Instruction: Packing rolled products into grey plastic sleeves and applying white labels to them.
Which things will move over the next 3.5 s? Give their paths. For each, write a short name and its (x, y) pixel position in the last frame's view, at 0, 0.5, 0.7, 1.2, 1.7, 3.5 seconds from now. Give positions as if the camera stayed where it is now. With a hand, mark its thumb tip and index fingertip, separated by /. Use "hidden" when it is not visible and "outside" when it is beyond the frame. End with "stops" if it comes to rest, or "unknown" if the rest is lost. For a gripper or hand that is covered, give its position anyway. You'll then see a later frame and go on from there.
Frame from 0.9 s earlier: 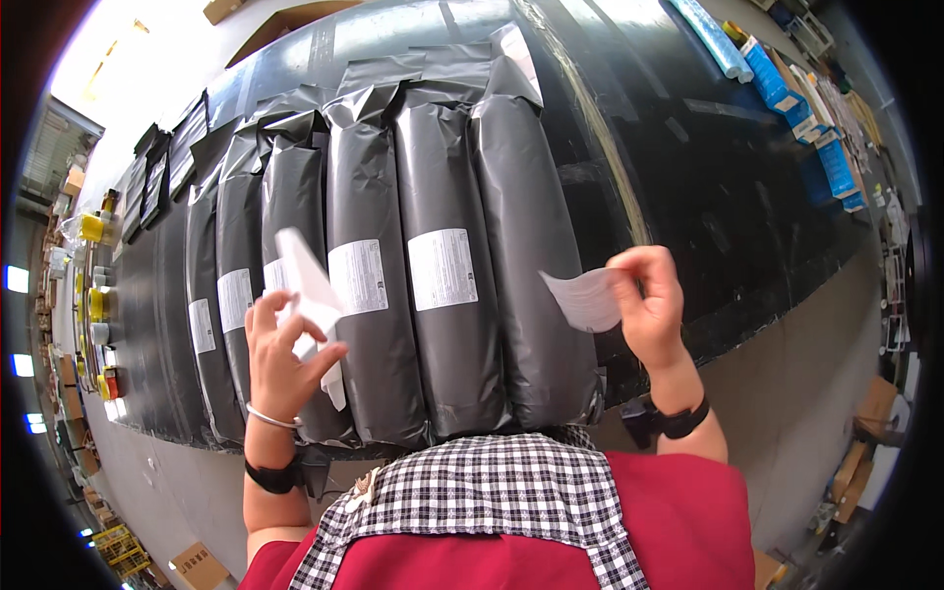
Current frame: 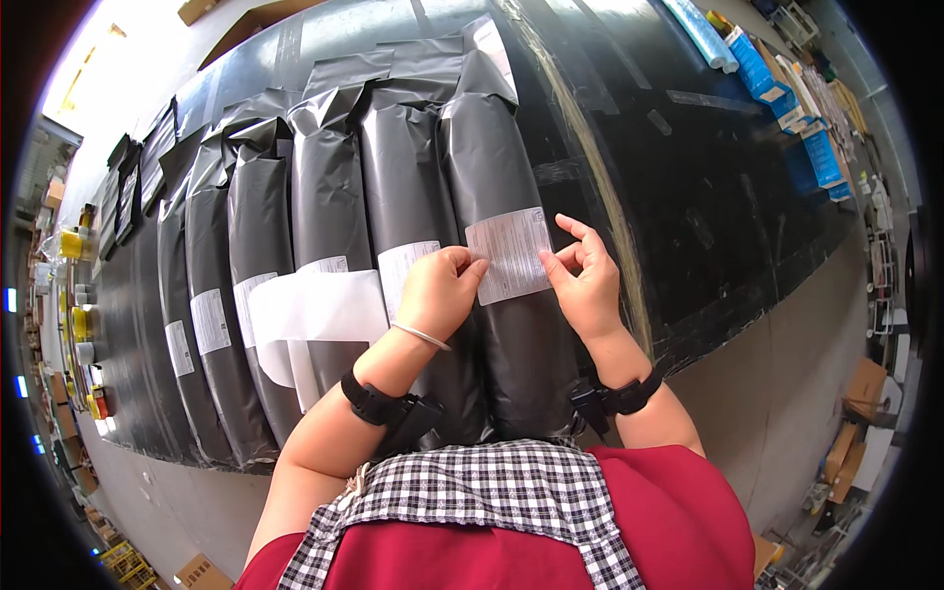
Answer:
white label backing paper strip: (313, 313) (313, 313) (313, 313) (313, 313) (330, 325) hidden
left hand: (484, 263)/(473, 268) (479, 258)/(459, 216) (482, 260)/(476, 239) (460, 307)/(459, 294) (322, 334)/(290, 296) unknown
right hand: (543, 255)/(557, 225) (541, 254)/(562, 219) (538, 255)/(562, 216) (550, 266)/(565, 222) (475, 333)/(465, 284) (490, 446)/(491, 440)

